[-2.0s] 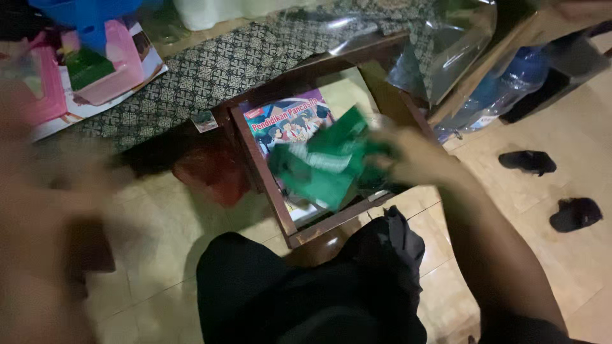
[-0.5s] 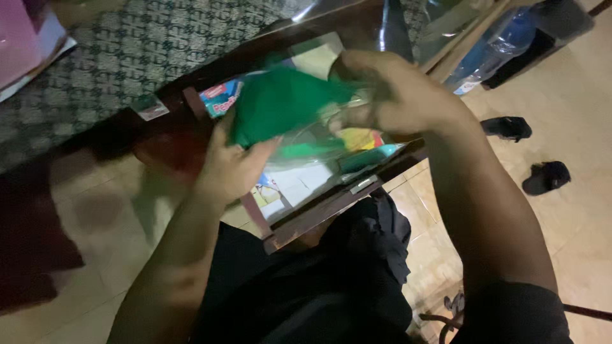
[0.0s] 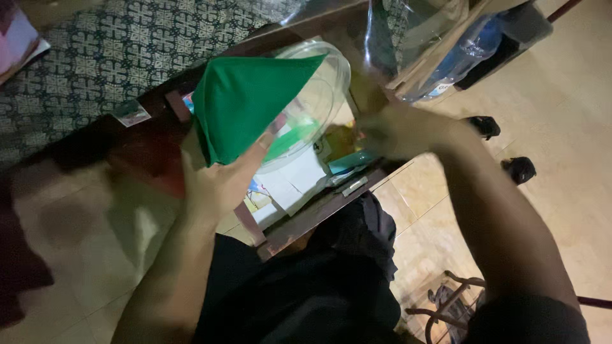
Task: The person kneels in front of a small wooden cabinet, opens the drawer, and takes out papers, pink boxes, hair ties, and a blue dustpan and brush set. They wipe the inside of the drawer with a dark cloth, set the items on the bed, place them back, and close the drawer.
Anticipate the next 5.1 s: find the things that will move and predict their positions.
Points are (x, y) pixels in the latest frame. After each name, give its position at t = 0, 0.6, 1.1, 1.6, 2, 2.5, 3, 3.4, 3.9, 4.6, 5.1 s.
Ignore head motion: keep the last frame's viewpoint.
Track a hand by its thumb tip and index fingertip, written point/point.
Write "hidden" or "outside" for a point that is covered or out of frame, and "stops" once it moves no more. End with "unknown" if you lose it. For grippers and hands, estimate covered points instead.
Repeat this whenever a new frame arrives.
green fabric bag: (247, 100) (165, 76) outside outside outside hidden hidden hidden outside hidden hidden
clear plastic container with green clip: (306, 105) (264, 90) outside outside outside outside outside outside outside hidden hidden
small turquoise tube: (351, 161) (368, 84) (338, 81) (284, 68) outside outside outside outside outside outside hidden
left hand: (270, 138)/(265, 120) (236, 127)/(226, 108) outside unknown
right hand: (355, 143)/(350, 130) (387, 104)/(380, 83) (361, 104)/(356, 69) (315, 101)/(302, 58) outside outside outside (133, 60)/(119, 38) (276, 175)/(274, 159) (265, 176)/(260, 161) (279, 193)/(261, 147)

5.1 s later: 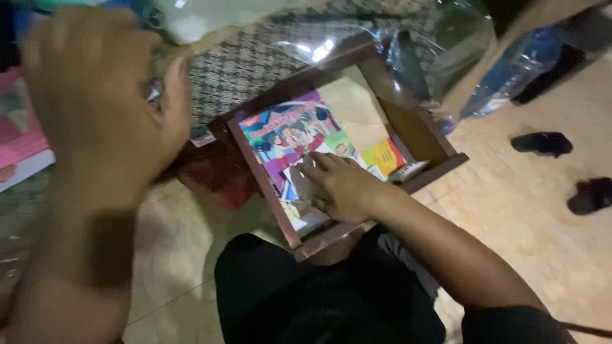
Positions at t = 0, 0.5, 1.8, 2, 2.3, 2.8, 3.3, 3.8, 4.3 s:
bunch of white and green papers: (320, 164) (320, 164) (339, 170) (340, 151) (316, 126) (312, 131) stops
small white and blue packet: (365, 177) (365, 177) (365, 177) (365, 177) (365, 177) (362, 168) (368, 152) (345, 130) (344, 135)
left hand: (132, 74)/(120, 57) (97, 68)/(90, 58) (336, 214)/(325, 144) (315, 189)/(316, 131) (289, 155)/(290, 129) (296, 158)/(292, 129) stops
right hand: (315, 204)/(300, 163) (326, 188)/(310, 141) (339, 128)/(341, 116) (345, 100)/(340, 100) (353, 126)/(353, 125) (373, 174)/(367, 169) (378, 154)/(369, 147) (372, 129)/(369, 117) (383, 144)/(376, 120)

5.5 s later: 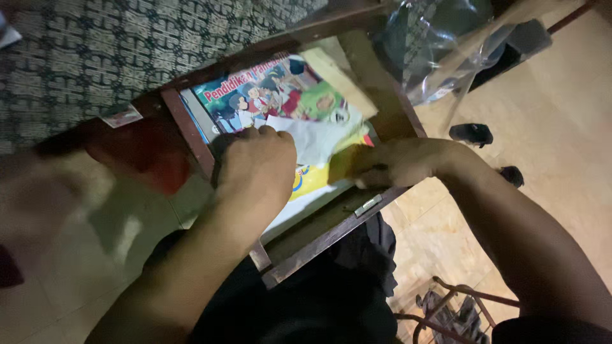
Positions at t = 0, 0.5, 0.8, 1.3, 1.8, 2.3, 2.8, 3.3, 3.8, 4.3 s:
bunch of white and green papers: (314, 126) (315, 148) (312, 155) stops
white and blue GRAND packet: hidden (378, 132) (365, 145) (326, 151) (298, 131) (317, 182) stops
dark grey cloth: (375, 247) (375, 247) (375, 247) (375, 247) (377, 246) (371, 233) (259, 240) (431, 144) (397, 95) (375, 123)
left hand: (275, 161)/(272, 152) (299, 187)/(280, 166) (343, 157)/(338, 165) (316, 165)/(318, 144) (297, 151)/(297, 134) (312, 205)/(303, 189) (289, 249)/(283, 259) (296, 264)/(288, 273) (288, 264)/(279, 271) (298, 262)/(283, 256)
right hand: (359, 184)/(354, 177) (385, 141)/(369, 116) (374, 165)/(369, 135) (395, 177)/(388, 155) (390, 237)/(387, 217) (384, 241)/(383, 230) (310, 253)/(297, 212) (443, 159)/(444, 148) (407, 90)/(411, 83) (385, 129)/(382, 141)

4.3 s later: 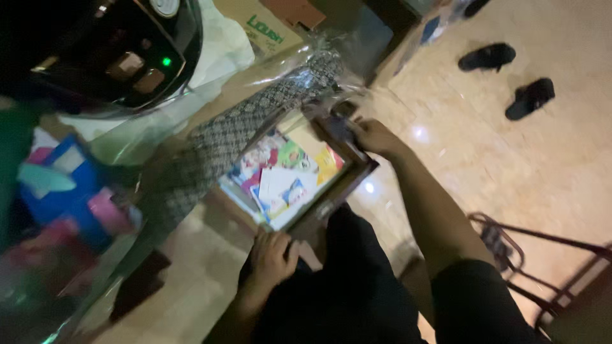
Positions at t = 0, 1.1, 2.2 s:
dark grey cloth: (342, 122) (310, 258) (292, 295)
left hand: (295, 243)/(287, 240) (299, 233)/(304, 231) (287, 241)/(297, 214)
right hand: (348, 129)/(353, 133) (334, 224)/(298, 220) (301, 287)/(296, 265)

